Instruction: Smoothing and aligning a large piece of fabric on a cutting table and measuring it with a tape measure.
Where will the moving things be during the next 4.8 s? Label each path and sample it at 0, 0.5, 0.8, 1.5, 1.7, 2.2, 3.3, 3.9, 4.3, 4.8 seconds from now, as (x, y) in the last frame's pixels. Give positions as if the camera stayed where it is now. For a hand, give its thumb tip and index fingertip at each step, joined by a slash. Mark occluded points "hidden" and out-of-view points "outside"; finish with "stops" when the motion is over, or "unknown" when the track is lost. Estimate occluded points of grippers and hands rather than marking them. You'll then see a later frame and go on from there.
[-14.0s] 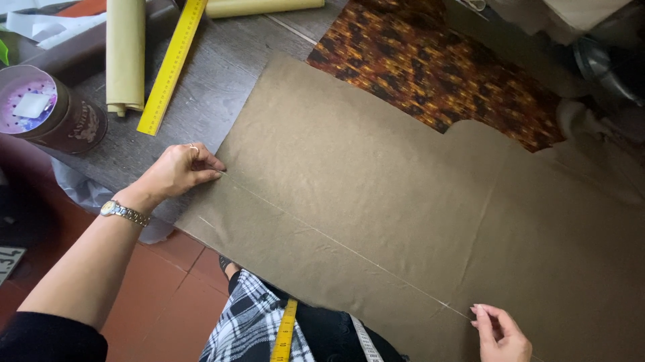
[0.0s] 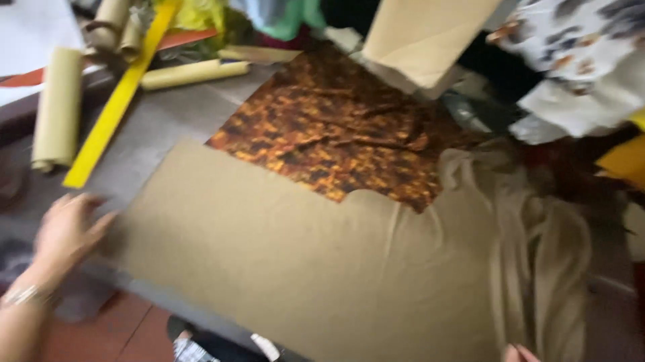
olive-brown fabric: (348, 266) (344, 271) (354, 269) (326, 283) (321, 271) (309, 261) (337, 276) (326, 257) stops
orange and black patterned fabric: (338, 131) (338, 131) (334, 135) (328, 143) stops
left hand: (113, 218)/(104, 203) (220, 141)/(224, 132) (243, 107)/(238, 100) unknown
right hand: (490, 333)/(502, 328) (382, 305)/(398, 288) (377, 317)/(397, 301) (372, 302)/(389, 286) (373, 293)/(391, 278) (354, 233)/(371, 218) (484, 255)/(496, 247) (445, 259)/(450, 247) (319, 283)/(329, 267) (300, 290)/(309, 276)

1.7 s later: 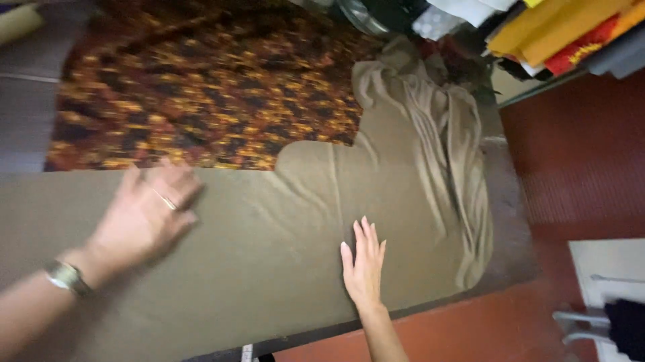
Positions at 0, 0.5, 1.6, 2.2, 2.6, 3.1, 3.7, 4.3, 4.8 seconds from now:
olive-brown fabric: (282, 246) (267, 244) (296, 240) (284, 235) (284, 235) (284, 235) (284, 235) (282, 234) (278, 237)
left hand: (193, 215)/(197, 179) (118, 205)/(104, 162) (137, 172)/(121, 134) (18, 218)/outside outside outside (19, 231)/outside (28, 262)/(10, 266) (26, 301)/outside
right hand: (343, 246)/(352, 225) (302, 198)/(312, 175) (412, 162)/(418, 149) (394, 189)/(394, 176) (294, 271)/(297, 251) (280, 289)/(282, 271) (250, 280)/(248, 267) (254, 286)/(249, 280) (256, 287)/(251, 280)

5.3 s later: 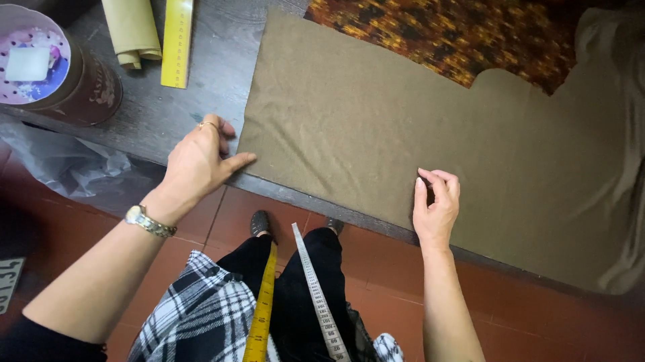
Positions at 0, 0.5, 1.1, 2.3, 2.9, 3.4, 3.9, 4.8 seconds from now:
olive-brown fabric: (443, 151) (442, 151) (434, 149) (449, 161) (449, 154) (439, 154) (430, 144) (432, 140)
left hand: (252, 164)/(229, 140) (248, 166)/(231, 165) (247, 173)/(238, 137) (258, 145)/(225, 105) (256, 166)/(232, 107) (253, 169)/(243, 110) stops
right hand: (420, 181)/(419, 173) (421, 181)/(418, 172) (426, 180)/(426, 171) (411, 102)/(403, 96) (340, 170)/(323, 162) (336, 161)/(323, 153) (348, 155)/(337, 155) (404, 175)/(389, 174)

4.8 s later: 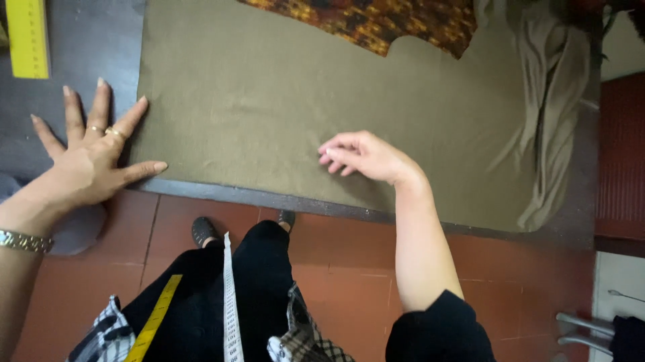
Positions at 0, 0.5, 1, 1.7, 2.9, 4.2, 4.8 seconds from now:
olive-brown fabric: (358, 116) (362, 127) (360, 127) (359, 130) (361, 123) (367, 123) (352, 122)
left hand: (163, 165)/(144, 101) (263, 169)/(264, 121) (270, 163)/(280, 118) (266, 105)/(268, 60) (237, 128)/(250, 83) (172, 172)/(162, 165) (172, 176)/(160, 163)
right hand: (332, 153)/(319, 155) (341, 158)/(353, 129) (276, 155)/(285, 120) (340, 121)/(353, 95) (359, 170)/(368, 139) (414, 189)/(426, 169) (417, 188)/(426, 168)

